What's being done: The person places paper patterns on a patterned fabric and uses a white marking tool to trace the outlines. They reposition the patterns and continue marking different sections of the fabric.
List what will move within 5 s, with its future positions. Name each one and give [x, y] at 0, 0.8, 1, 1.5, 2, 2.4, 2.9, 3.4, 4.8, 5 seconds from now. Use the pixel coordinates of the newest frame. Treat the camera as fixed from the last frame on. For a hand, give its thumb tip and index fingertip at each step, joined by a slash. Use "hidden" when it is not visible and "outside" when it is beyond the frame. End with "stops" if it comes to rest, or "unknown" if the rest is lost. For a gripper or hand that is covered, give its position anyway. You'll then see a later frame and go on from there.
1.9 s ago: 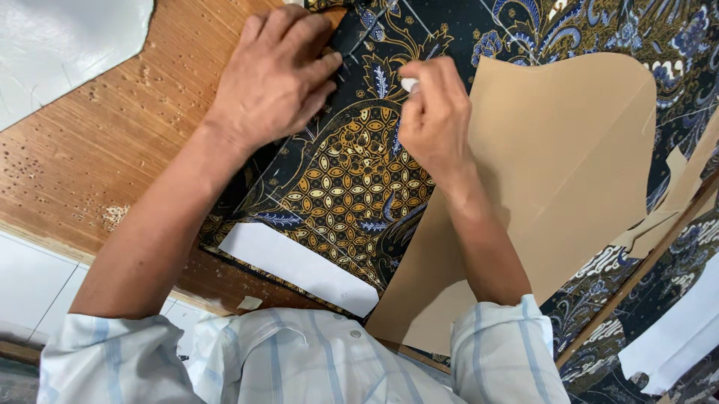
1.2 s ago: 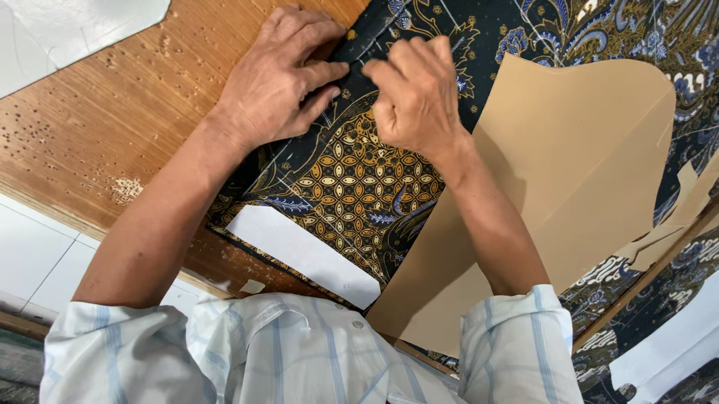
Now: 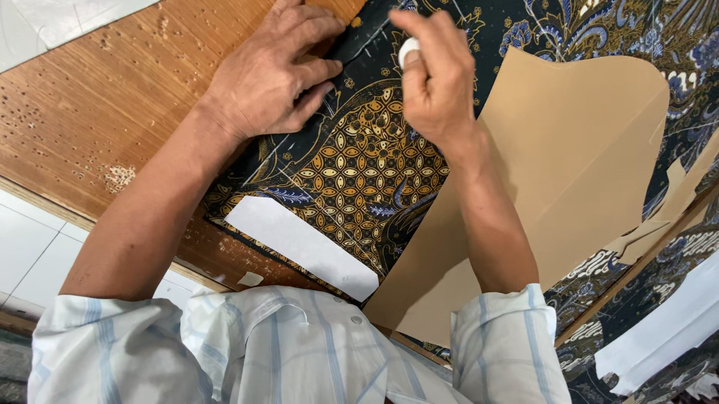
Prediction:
white tailor's chalk: [410, 52] [420, 43] [432, 68] [515, 304] [500, 328] [478, 319] [478, 318] [480, 317] outside [474, 403]
large brown paper sleeve pattern: [550, 180] [550, 180] [550, 180] [528, 202] [523, 218] [522, 245] [508, 244] [499, 239] [541, 374] [516, 362]
left hand: [321, 91]/[331, 71] [337, 100]/[345, 61] [304, 69]/[327, 49] [356, 258]/[373, 236] [414, 266]/[421, 228] [351, 115]/[371, 64] [350, 76]/[377, 43] [344, 55]/[368, 27] [491, 338]/[499, 324] [485, 353]/[509, 325]
right hand: [419, 60]/[395, 28] [420, 40]/[421, 18] [434, 69]/[433, 49] [514, 289]/[517, 291] [498, 317]/[513, 323] [482, 307]/[500, 306] [483, 308]/[499, 304] [488, 309]/[496, 302] outside [477, 395]/[475, 375]

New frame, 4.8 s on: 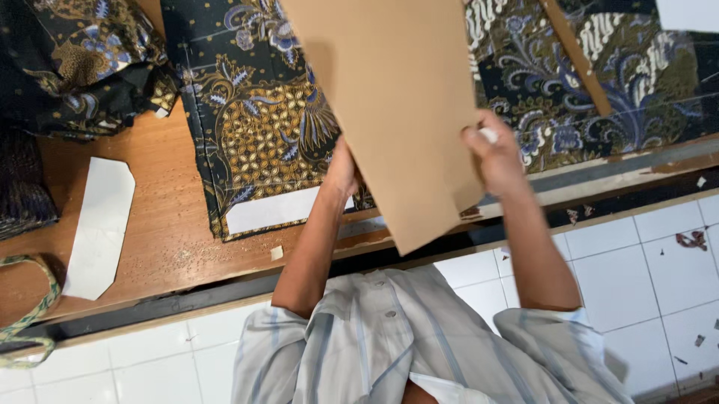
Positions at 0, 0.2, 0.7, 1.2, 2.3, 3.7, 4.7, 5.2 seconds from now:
white tailor's chalk: [488, 135] [455, 161] [455, 104] [417, 109] hidden hidden hidden hidden
large brown paper sleeve pattern: [393, 90] [385, 106] [370, 98] [165, 41] [38, 39] hidden hidden hidden
left hand: [344, 114]/[377, 109] [347, 122]/[352, 99] [334, 142]/[320, 96] [105, 8]/[85, 1] [34, 7]/[37, 4] [321, 357]/[325, 353] [278, 253]/[278, 232] [298, 239]/[291, 215]
right hand: [467, 129]/[463, 119] [438, 153]/[433, 149] [432, 87]/[431, 65] [408, 90]/[404, 73] [413, 180]/[416, 181] [400, 204]/[395, 198] [354, 195]/[358, 186] [339, 203]/[354, 194]

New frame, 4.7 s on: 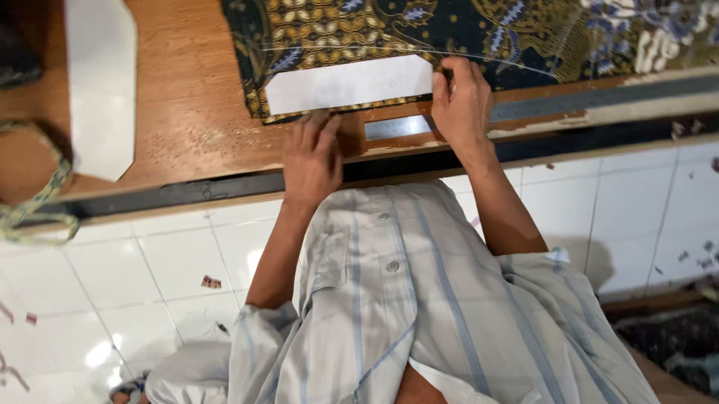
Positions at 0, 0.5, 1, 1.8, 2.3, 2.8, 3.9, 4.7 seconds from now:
narrow white paper pattern: [349, 84] [345, 82] [343, 83] [382, 72] [359, 71] [127, 95] [130, 101] [130, 101]
wide cream card pattern: [101, 81] [101, 81] [85, 73] [157, 22] [504, 3] [361, 62] [347, 67] [354, 74]
left hand: [334, 145]/[337, 117] [358, 128]/[352, 95] [136, 67]/[69, 58] [165, 55]/[124, 34] [313, 80]/[300, 65] [125, 135]/[107, 122] [296, 129]/[284, 108] [391, 112]/[391, 79]
right hand: [438, 73]/[445, 60] [414, 82]/[435, 71] [409, 79]/[430, 57] [341, 115]/[340, 81] [536, 27]/[536, 17] [447, 44]/[445, 27] [434, 56]/[442, 44] [434, 75]/[445, 76]

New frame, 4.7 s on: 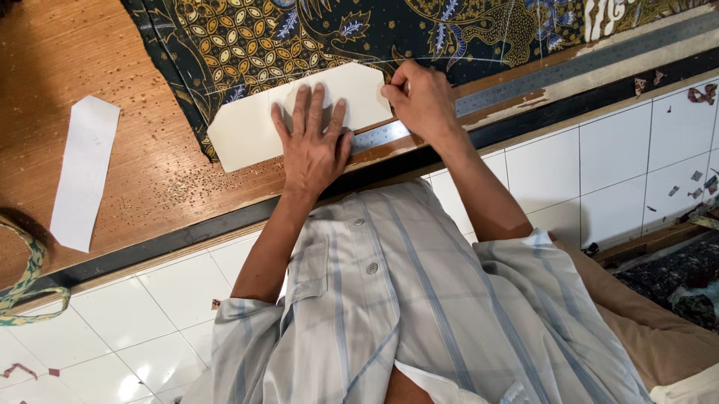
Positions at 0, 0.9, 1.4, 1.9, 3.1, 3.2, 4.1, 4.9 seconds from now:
white tailor's chalk: hidden hidden hidden [417, 65] [384, 49] [380, 52] [366, 59] [410, 117]
left hand: [350, 133]/[343, 102] [340, 130]/[327, 101] [335, 129]/[327, 103] [351, 126]/[346, 97] [372, 119]/[357, 84] stops
right hand: [386, 89]/[397, 87] [381, 90]/[391, 87] [378, 94]/[389, 89] [405, 72]/[405, 53] [387, 48]/[379, 34] [384, 50]/[378, 38] [372, 56]/[369, 48] [417, 116]/[411, 104]

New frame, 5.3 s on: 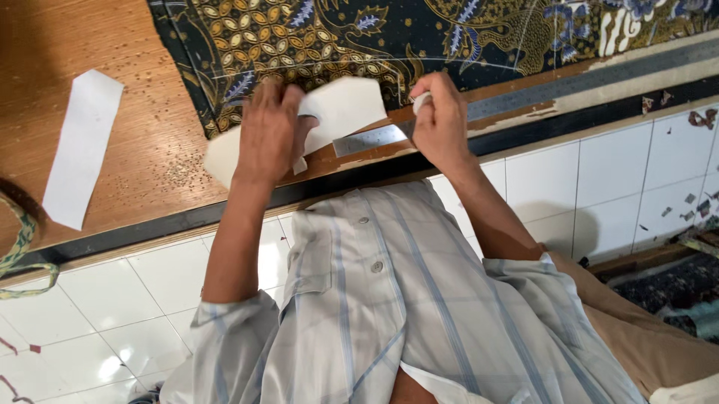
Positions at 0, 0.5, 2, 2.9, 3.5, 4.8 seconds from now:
narrow white paper pattern: [83, 148] [83, 148] [306, 92] [303, 96] [309, 96] [309, 96]
wide cream card pattern: [303, 126] outside [563, 12] stops
left hand: [319, 124]/[300, 99] [104, 142]/[70, 125] [341, 158]/[317, 107] [341, 153]/[304, 109] [330, 148]/[304, 111] [319, 130]/[314, 115]
right hand: [431, 97]/[419, 89] outside [377, 84]/[389, 73] [366, 115]/[369, 86] [367, 120]/[373, 91] [383, 100]/[386, 100]

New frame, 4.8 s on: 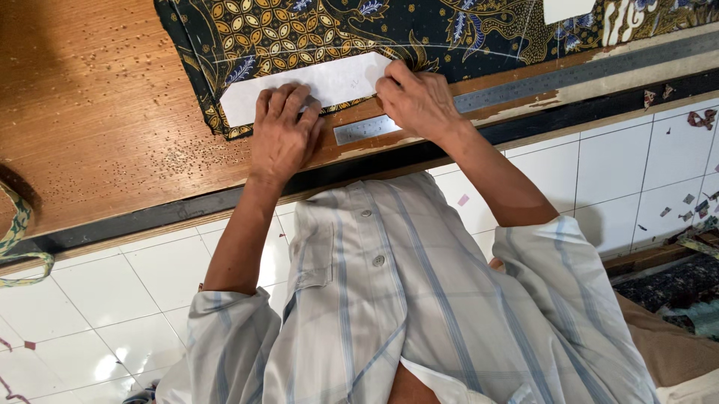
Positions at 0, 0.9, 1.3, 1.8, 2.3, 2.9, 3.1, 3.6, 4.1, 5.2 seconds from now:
narrow white paper pattern: [309, 86] [317, 85] [322, 75] [358, 75] [450, 63] [133, 73] [36, 57] outside outside outside
wide cream card pattern: [568, 9] outside outside outside outside [37, 21] outside outside outside hidden
left hand: [318, 120]/[314, 105] [325, 97]/[308, 63] [311, 78]/[299, 63] [343, 67]/[328, 40] [441, 61]/[444, 67] [100, 57]/[76, 43] [17, 68]/[15, 60] outside outside unknown
right hand: [383, 91]/[386, 90] outside outside outside [539, 24]/[540, 6] [292, 74]/[283, 68] [211, 61]/[216, 70] outside outside outside

